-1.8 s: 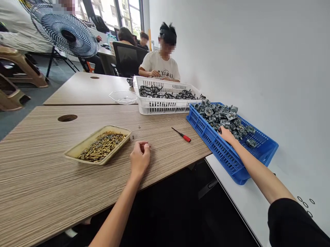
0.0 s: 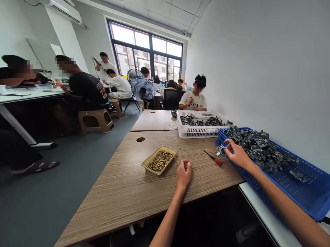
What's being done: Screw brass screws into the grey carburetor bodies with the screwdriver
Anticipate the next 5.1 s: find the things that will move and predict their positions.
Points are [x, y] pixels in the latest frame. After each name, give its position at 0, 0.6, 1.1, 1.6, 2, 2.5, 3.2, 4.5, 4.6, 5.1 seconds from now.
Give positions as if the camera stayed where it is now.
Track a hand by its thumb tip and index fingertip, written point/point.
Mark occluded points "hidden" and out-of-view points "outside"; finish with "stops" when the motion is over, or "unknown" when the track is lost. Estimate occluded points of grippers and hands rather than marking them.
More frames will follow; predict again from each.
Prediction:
grey carburetor body: [221, 150] [194, 166] [196, 168] [195, 167] [195, 168] [192, 166] [187, 165] [183, 166] stops
left hand: [189, 161]/[189, 163] [189, 161]/[191, 159] [196, 166]/[196, 163] [198, 165]/[194, 165] [198, 166]/[192, 167] [202, 168]/[201, 165] [185, 156]/[186, 159] [157, 167]/[157, 165] [158, 166]/[159, 165] [160, 162]/[160, 162]
right hand: [225, 149]/[223, 144] [194, 171]/[190, 163] [213, 161]/[215, 156] [216, 161]/[217, 159] stops

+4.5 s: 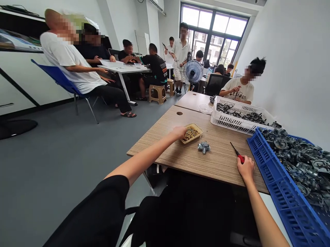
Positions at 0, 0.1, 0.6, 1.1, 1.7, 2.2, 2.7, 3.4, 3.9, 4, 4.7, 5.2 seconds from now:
left hand: [183, 138]/[184, 137] [184, 138]/[185, 137] [186, 135]/[187, 136] [184, 129]/[185, 129] [183, 129]/[184, 129] [184, 131]/[185, 129] [184, 130]/[185, 130] [186, 129]/[186, 130] [186, 130]/[186, 130] [186, 130]/[186, 131] [187, 129]/[188, 130] [190, 126]/[192, 125]

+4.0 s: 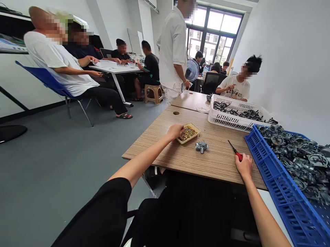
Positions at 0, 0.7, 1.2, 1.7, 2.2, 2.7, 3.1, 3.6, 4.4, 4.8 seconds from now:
left hand: [183, 130]/[183, 130] [184, 129]/[186, 129] [188, 126]/[190, 125] [188, 127]/[190, 126] [189, 127]/[190, 127] [189, 128]/[191, 128] [189, 129]/[191, 130] [188, 131]/[190, 131] [202, 144]/[201, 145] [203, 147]/[203, 147]

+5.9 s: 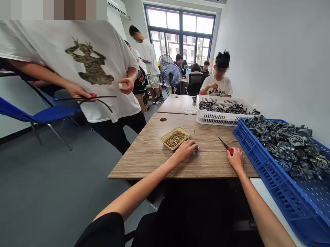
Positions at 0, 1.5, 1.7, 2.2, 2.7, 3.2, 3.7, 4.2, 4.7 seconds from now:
grey carburetor body: [194, 149] [198, 152] stops
red-handled screwdriver: [227, 148] [216, 150] [216, 151] [217, 153] stops
left hand: [195, 149]/[196, 148] [201, 153]/[201, 153] [201, 154]/[201, 153] [201, 154]/[202, 154] [202, 154]/[202, 154] [203, 154]/[202, 154] [202, 154]/[202, 154] stops
right hand: [229, 150]/[230, 150] [223, 153]/[217, 150] [227, 155]/[217, 151] [231, 159]/[216, 152] [229, 159]/[214, 153] [229, 159]/[215, 153] [220, 158]/[217, 156] [217, 158]/[222, 158] [219, 156]/[220, 153]

